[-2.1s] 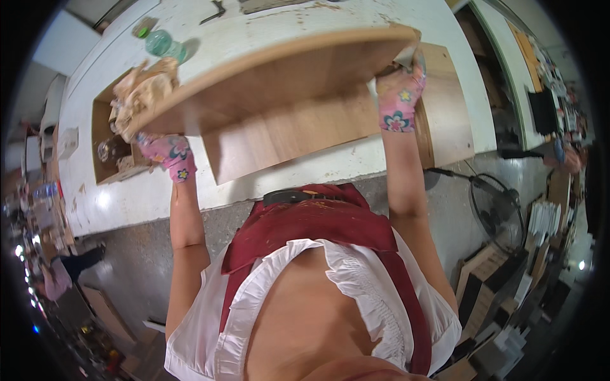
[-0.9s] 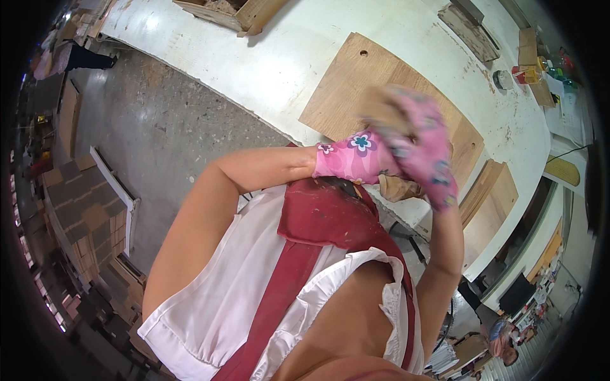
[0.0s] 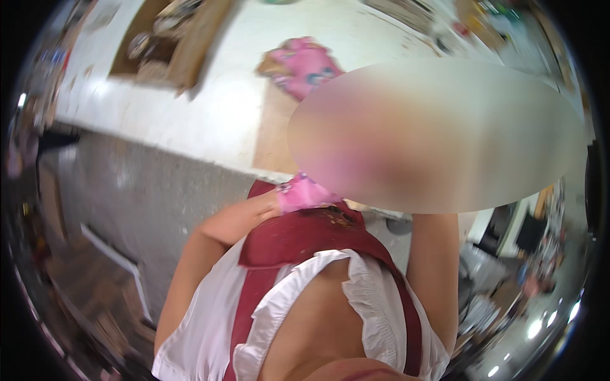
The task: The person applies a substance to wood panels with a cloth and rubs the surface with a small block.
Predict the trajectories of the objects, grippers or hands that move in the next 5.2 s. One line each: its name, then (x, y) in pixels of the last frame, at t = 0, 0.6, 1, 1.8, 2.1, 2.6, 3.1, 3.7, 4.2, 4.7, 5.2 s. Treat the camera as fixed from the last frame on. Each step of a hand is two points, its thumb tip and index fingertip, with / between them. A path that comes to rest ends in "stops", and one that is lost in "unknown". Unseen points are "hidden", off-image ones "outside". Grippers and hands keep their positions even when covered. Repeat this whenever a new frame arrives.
stained beige cloth: (376, 171) (368, 165) (355, 172) (373, 159) (373, 157) (345, 73) (345, 70) (391, 97) (400, 182) (291, 131) (318, 55)
small brown sanding block: (273, 67) (455, 125) (346, 79) (426, 155) (418, 210) (341, 173) (327, 168) (440, 116) (419, 94) (421, 96) (334, 170)
left hand: (348, 188)/(367, 176) (339, 180)/(366, 175) (334, 175)/(362, 170) (337, 173)/(360, 167) (337, 156)/(354, 136) (324, 89)/(337, 62) (314, 90)/(331, 61) (361, 116)/(385, 95) (366, 197)/(396, 197) (276, 133)/(295, 100) (287, 75)/(298, 56)
right hand: (273, 76)/(274, 61) (452, 127)/(454, 116) (357, 89)/(356, 80) (422, 169)/(433, 154) (413, 225)/(426, 208) (348, 190)/(345, 175) (335, 188)/(328, 170) (437, 138)/(442, 120) (425, 109)/(429, 91) (425, 105)/(426, 91) (342, 181)/(340, 155)

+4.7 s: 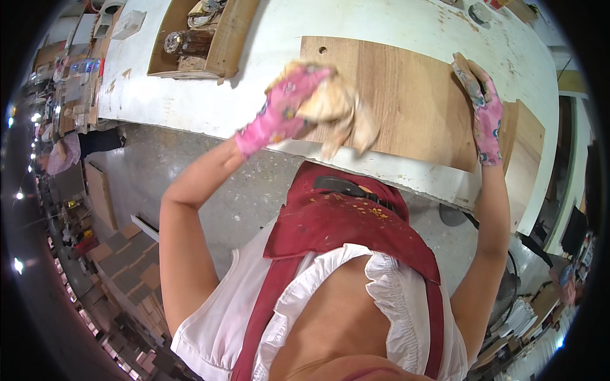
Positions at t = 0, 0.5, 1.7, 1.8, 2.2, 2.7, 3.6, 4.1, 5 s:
stained beige cloth: (335, 110) (355, 33) (320, 24) (282, 45) (261, 55) (339, 19) (522, 179) (438, 122) (422, 127)
small brown sanding block: (464, 70) (382, 148) (475, 117) (481, 118) (469, 141) (481, 210) (490, 233) (519, 198) (319, 31)
wood panel with two holes: (391, 100) (391, 100) (391, 100) (391, 100) (372, 111) (434, 133) (517, 173) (524, 165) (524, 165)
left hand: (321, 112)/(336, 77) (326, 56)/(334, 36) (308, 61)/(307, 42) (278, 64)/(278, 52) (268, 68)/(264, 61) (326, 35)/(329, 23) (503, 167)/(517, 173) (403, 142)/(430, 129) (400, 156)/(428, 138)
right hand: (469, 79)/(469, 64) (391, 160)/(388, 132) (464, 142)/(477, 118) (472, 130)/(485, 112) (465, 148)/(474, 136) (480, 221)/(487, 208) (488, 232)/(494, 231) (512, 202)/(524, 195) (319, 35)/(322, 24)

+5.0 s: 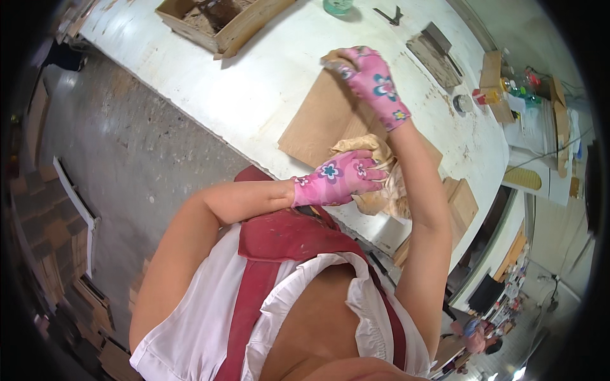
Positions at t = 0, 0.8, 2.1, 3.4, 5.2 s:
stained beige cloth: (379, 176) (386, 175) (388, 103) (433, 160) (402, 125)
small brown sanding block: (335, 61) (440, 140) (289, 144) (434, 203) (430, 199)
left hand: (350, 193)/(382, 187) (344, 185)/(377, 179) (374, 120)/(386, 97) (408, 168)/(431, 157) (382, 144)/(405, 126)
right hand: (335, 65)/(340, 56) (439, 150)/(446, 140) (291, 166)/(288, 153) (433, 215)/(441, 210) (430, 205)/(440, 201)

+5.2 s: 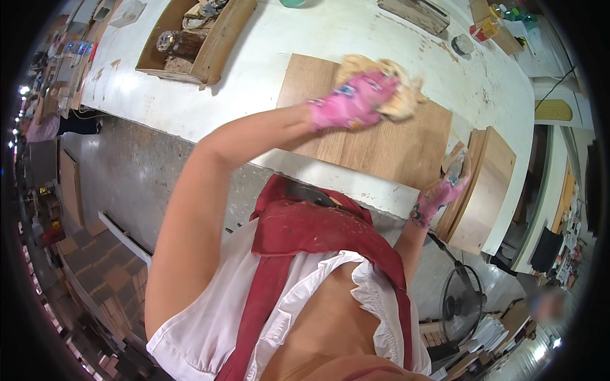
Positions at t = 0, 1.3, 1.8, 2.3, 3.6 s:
stained beige cloth: (396, 88) (243, 58) (228, 49) (238, 86) (371, 171)
small brown sanding block: (455, 159) (437, 124) (478, 138) (458, 133) (285, 69)
wood panel with two holes: (367, 122) (340, 96) (355, 110) (364, 124) (364, 127)
left hand: (382, 114)/(399, 88) (249, 72)/(248, 66) (241, 95)/(232, 81) (237, 104)/(236, 88) (347, 179)/(376, 167)
right hand: (456, 165)/(467, 158) (442, 137)/(448, 128) (487, 156)/(483, 133) (467, 141)/(469, 127) (290, 79)/(285, 64)

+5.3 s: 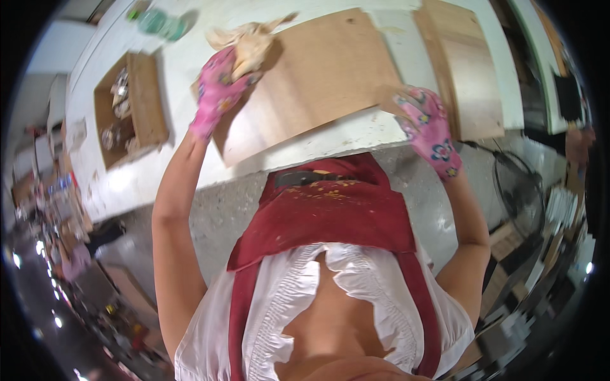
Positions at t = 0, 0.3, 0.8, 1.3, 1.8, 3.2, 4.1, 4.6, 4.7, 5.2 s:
stained beige cloth: (250, 46) (255, 47) (247, 46) (244, 45) (367, 18) (274, 171) (179, 117) (221, 33) (293, 2) (458, 63)
small brown sanding block: (393, 99) (266, 146) (305, 124) (415, 76) (412, 66) (334, 16) (390, 73) (437, 134) (466, 153) (482, 173)
wood panel with two holes: (300, 81) (300, 81) (300, 81) (300, 81) (300, 81) (300, 81) (284, 95) (345, 88) (389, 84) (461, 91)
left hand: (248, 74)/(238, 53) (252, 70)/(243, 47) (237, 79)/(229, 51) (231, 79)/(225, 52) (353, 45)/(364, 19) (256, 185)/(270, 174) (194, 128)/(191, 124) (218, 56)/(219, 46) (283, 26)/(285, 15) (429, 72)/(449, 64)
right hand: (407, 121)/(401, 100) (285, 156)/(269, 150) (318, 139)/(308, 123) (421, 89)/(426, 70) (418, 83)/(426, 71) (342, 17)/outside (385, 85)/(394, 60) (442, 152)/(448, 136) (468, 172)/(470, 154) (482, 180)/(482, 168)

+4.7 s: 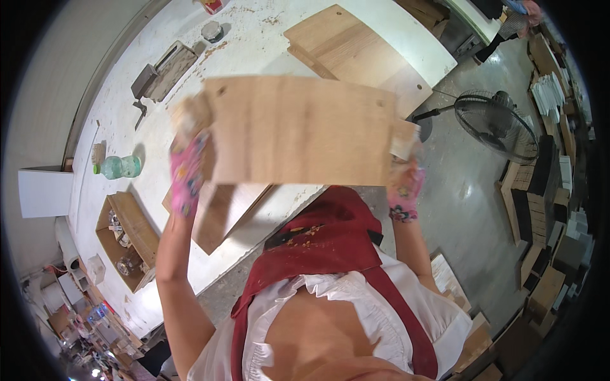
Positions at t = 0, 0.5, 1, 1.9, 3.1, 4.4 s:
stained beige cloth: (191, 116) (349, 64) (365, 47) (251, 161) (246, 156) (265, 158)
small brown sanding block: (404, 139) (440, 140) (429, 118) (286, 106) (223, 251) (247, 85)
wood panel with two holes: (300, 130) (374, 84) (364, 69) (346, 58) stops
left hand: (194, 141)/(193, 129) (331, 93)/(340, 72) (345, 71)/(360, 53) (270, 192)/(261, 174) (274, 196)/(267, 178) (263, 198)/(267, 176)
right hand: (415, 156)/(410, 136) (443, 147)/(439, 136) (428, 127)/(425, 119) (299, 118)/(294, 94) (229, 245)/(219, 247) (257, 90)/(245, 80)

